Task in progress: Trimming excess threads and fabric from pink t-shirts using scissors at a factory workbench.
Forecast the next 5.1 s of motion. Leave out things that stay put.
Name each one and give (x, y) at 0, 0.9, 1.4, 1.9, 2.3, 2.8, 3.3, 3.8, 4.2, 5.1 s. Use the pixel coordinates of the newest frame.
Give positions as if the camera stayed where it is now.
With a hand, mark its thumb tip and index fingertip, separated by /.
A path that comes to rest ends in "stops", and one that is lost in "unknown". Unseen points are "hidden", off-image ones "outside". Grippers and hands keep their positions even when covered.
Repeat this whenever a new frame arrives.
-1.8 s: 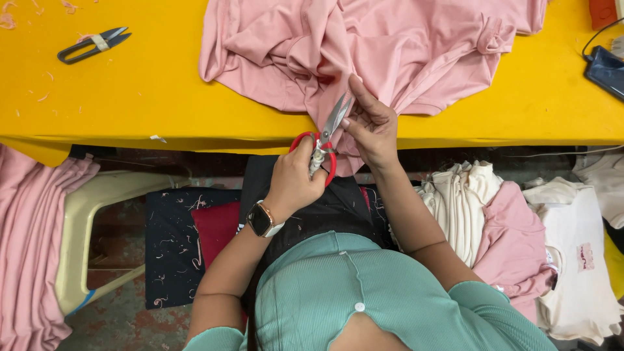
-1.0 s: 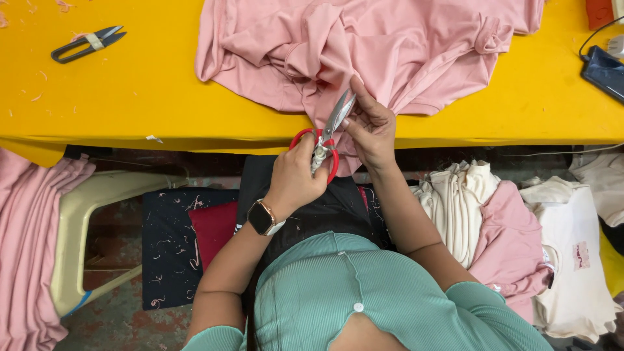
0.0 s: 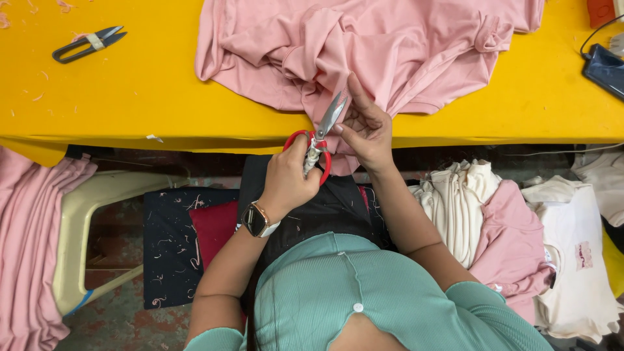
left hand: (312, 170)/(311, 145) (317, 169)/(320, 146) (323, 166)/(320, 144) (321, 168)/(318, 146) (317, 170)/(319, 149) (317, 168)/(321, 143) (307, 169)/(308, 147) (312, 169)/(311, 144) (313, 168)/(313, 141) (320, 166)/(319, 142)
right hand: (331, 126)/(353, 77) (343, 121)/(359, 83) (342, 123)/(361, 82) (340, 123)/(357, 84) (344, 120)/(358, 87) (338, 121)/(360, 79) (345, 116)/(358, 82) (337, 119)/(357, 82) (335, 121)/(356, 86) (346, 114)/(361, 81)

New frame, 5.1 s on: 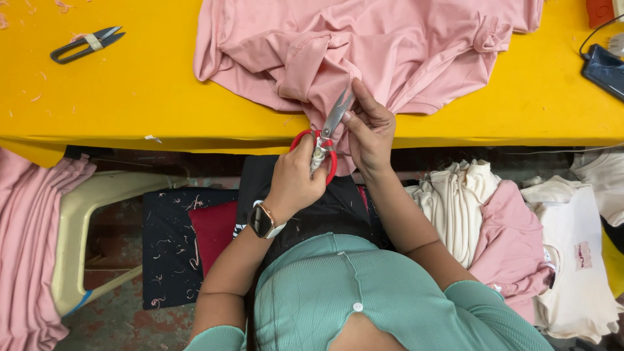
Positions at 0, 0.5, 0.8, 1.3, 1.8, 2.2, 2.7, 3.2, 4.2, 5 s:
red-handled scissors: (324, 138) (323, 136) (309, 129) (278, 130) (302, 128) (302, 140) (269, 120) (255, 20) (275, 105) (345, 105)
pink t-shirt: (349, 61) (349, 60) (348, 60) (344, 56) (354, 56) (353, 57) (354, 54) (371, 60) (377, 41) (381, 50)
left hand: (319, 167)/(318, 143) (317, 165)/(321, 143) (309, 158)/(309, 134) (305, 154)/(292, 135) (328, 153)/(316, 141) (328, 163)/(316, 151) (287, 146)/(281, 119) (262, 51)/(273, 39) (300, 100)/(294, 101) (383, 125)/(366, 108)
right hand: (345, 115)/(360, 83) (341, 114)/(357, 80) (341, 118)/(353, 85) (347, 92)/(348, 57) (400, 107)/(423, 44) (389, 100)/(403, 54) (359, 85)/(370, 40) (391, 135)/(395, 125) (368, 92)/(363, 106) (392, 112)/(410, 75)

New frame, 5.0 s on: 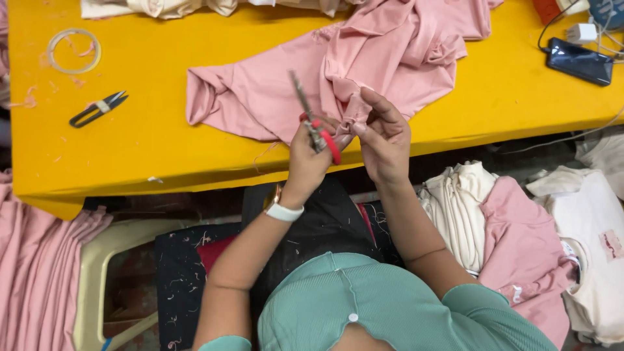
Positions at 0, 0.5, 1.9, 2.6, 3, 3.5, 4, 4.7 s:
red-handled scissors: (314, 127) (301, 176) (311, 173) (311, 175) (314, 169) (293, 161) (306, 172) (284, 161)
pink t-shirt: (341, 78) (329, 84) (326, 86) (325, 87) (325, 85) (325, 83) (327, 82) (330, 80)
left hand: (350, 139)/(334, 127) (302, 201)/(295, 189) (303, 198)/(303, 183) (305, 200)/(305, 184) (309, 196)/(308, 181) (304, 181)/(297, 170) (300, 194)/(298, 183) (304, 171)/(292, 159)
right hand: (356, 126)/(365, 94) (340, 141)/(347, 113) (334, 143)/(348, 110) (333, 144)/(344, 116) (332, 145)/(344, 115) (325, 145)/(341, 108) (332, 143)/(345, 110) (320, 161)/(328, 131)

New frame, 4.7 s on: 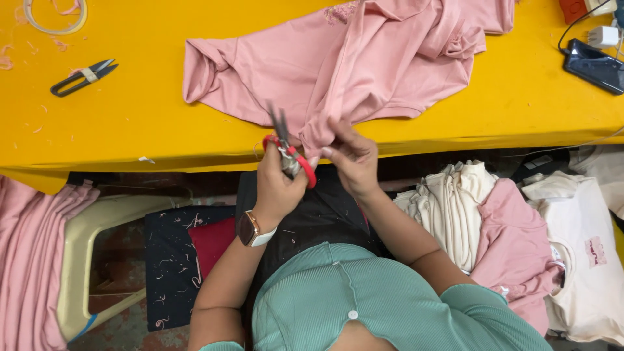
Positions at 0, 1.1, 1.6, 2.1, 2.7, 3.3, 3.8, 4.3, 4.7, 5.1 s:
red-handled scissors: (287, 149) (315, 174) (320, 165) (323, 163) (324, 161) (327, 161) (329, 159) stops
pink t-shirt: (341, 64) (336, 76) (338, 75) (337, 74) (339, 74) stops
left hand: (308, 162)/(296, 149) (307, 195)/(306, 184) (311, 190)/(311, 173) (314, 187)/(315, 172) (316, 187)/(318, 169) (316, 188)/(318, 170) (318, 186)/(322, 169) stops
right hand: (324, 152)/(336, 120) (343, 150)/(359, 114) (344, 147)/(362, 110) (352, 139)/(366, 113) (354, 138)/(369, 111) (354, 137)/(369, 112) (356, 140)/(372, 113) (357, 140)/(376, 110) (357, 139)/(378, 107) (358, 137)/(374, 111)

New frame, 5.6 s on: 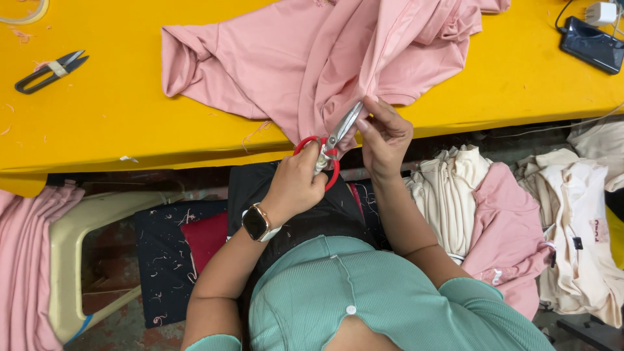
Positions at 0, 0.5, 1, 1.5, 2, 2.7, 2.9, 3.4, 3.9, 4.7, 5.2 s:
right hand: (355, 124)/(371, 97) (354, 127)/(375, 94) (354, 127)/(376, 92) (357, 125)/(378, 92) (359, 122)/(373, 97) (358, 120)/(377, 92) (351, 125)/(375, 89) (352, 125)/(374, 91) (362, 119)/(377, 95) (365, 119)/(385, 90) (370, 119)/(385, 95)

